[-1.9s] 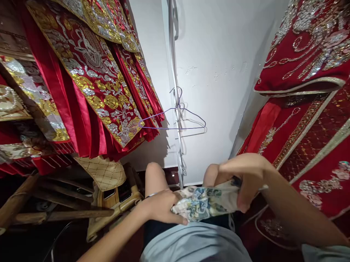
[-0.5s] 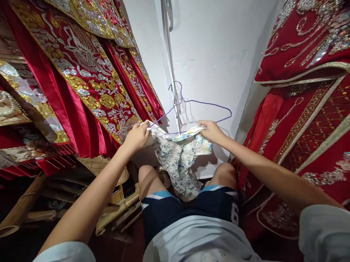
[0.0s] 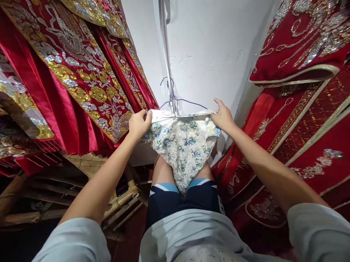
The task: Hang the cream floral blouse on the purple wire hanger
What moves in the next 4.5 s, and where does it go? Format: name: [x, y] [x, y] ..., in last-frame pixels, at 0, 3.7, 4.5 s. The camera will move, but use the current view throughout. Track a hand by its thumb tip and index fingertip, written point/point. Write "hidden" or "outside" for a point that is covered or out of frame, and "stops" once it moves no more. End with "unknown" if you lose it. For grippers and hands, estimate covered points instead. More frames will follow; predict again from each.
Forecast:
cream floral blouse: [183, 144] [162, 142] [173, 142]
purple wire hanger: [178, 106] [168, 111] [168, 111]
left hand: [151, 113]/[150, 118] [163, 154]/[162, 150] [178, 161]/[174, 155]
right hand: [210, 118]/[209, 103] [170, 154]/[173, 161] [175, 156]/[179, 159]

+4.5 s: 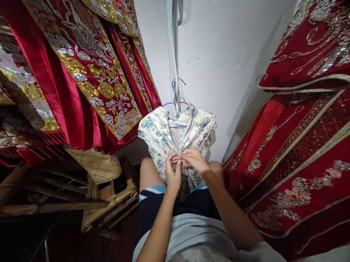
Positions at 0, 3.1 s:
cream floral blouse: [176, 142] [192, 185]
left hand: [180, 161]/[177, 155] [184, 176]/[183, 182]

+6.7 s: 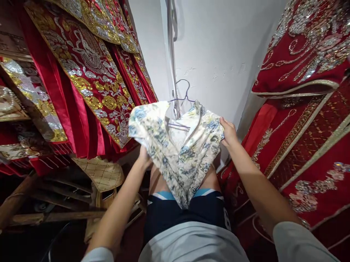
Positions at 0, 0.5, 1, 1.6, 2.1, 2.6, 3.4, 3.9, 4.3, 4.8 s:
cream floral blouse: [178, 153] [183, 155] [173, 149] [179, 149] [176, 143] [183, 151] [181, 146] [191, 174] [184, 180] [181, 190]
purple wire hanger: [179, 113] [176, 121] [173, 119] stops
left hand: [151, 135]/[165, 136] [167, 166]/[165, 163] [171, 169]/[168, 166] [185, 170]/[185, 175] [185, 184]/[191, 179] [181, 143]/[183, 140] [143, 139]/[147, 144] [175, 154]/[177, 154] [183, 160]/[180, 145] [177, 166]/[181, 155]
right hand: [218, 117]/[215, 122] [225, 131]/[221, 133] [178, 163]/[180, 171] [182, 168]/[186, 176] [186, 126]/[185, 129] [186, 120]/[187, 129] [181, 151]/[181, 159] [204, 151]/[205, 159] [191, 153]/[180, 166] [178, 183]/[172, 170]

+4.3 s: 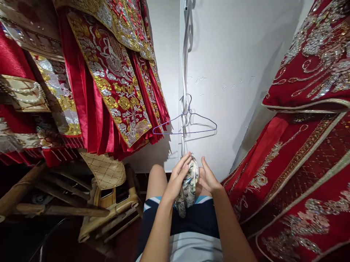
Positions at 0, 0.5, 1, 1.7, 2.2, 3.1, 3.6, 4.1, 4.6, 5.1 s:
cream floral blouse: [188, 186] [185, 195] [193, 188] [172, 173] [185, 165] [197, 173] [189, 168] [182, 159] [189, 164] [194, 160]
purple wire hanger: [186, 123] [186, 123] [186, 123] [186, 123] [191, 126] [195, 127] [195, 127] [196, 126] [191, 122] [189, 117]
left hand: [189, 165]/[186, 149] [183, 170]/[187, 159] [180, 186]/[174, 192] [150, 160]/[146, 161] [160, 128]/[163, 130] [188, 173]/[188, 169] [158, 151]/[160, 154] [171, 124]/[172, 112] [169, 126]/[166, 131] [163, 119]/[161, 123]
right hand: [196, 159]/[184, 171] [183, 187]/[176, 174] [207, 175]/[198, 167] [187, 135]/[189, 140] [202, 138]/[210, 143] [202, 141]/[208, 147] [202, 141]/[209, 146] [198, 141]/[201, 148] [215, 134]/[220, 119] unknown

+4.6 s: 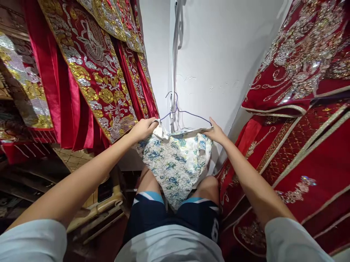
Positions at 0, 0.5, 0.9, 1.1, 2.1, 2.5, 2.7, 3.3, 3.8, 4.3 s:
cream floral blouse: [175, 162] [179, 157] [173, 158] [171, 156] [146, 180] [124, 175] [142, 163] [173, 159] [164, 155] [165, 152]
purple wire hanger: [179, 121] [177, 116] [175, 116] [175, 118] [135, 126] [121, 133] [141, 116] [168, 123] stops
left hand: [156, 123]/[153, 128] [151, 116]/[149, 119] [157, 116]/[147, 119] [157, 114]/[150, 116] [141, 89]/[150, 107] [149, 97]/[160, 113] unknown

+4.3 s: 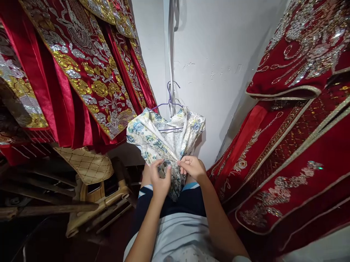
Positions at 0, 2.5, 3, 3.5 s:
cream floral blouse: [167, 146] [181, 180] [175, 164] [166, 155]
left hand: [167, 167]/[161, 162] [186, 153]/[187, 146] [152, 168]/[148, 175] [133, 141]/[135, 146]
right hand: [175, 164]/[180, 169] [193, 147]/[174, 159] [187, 131]/[183, 124] [183, 128]/[186, 130]

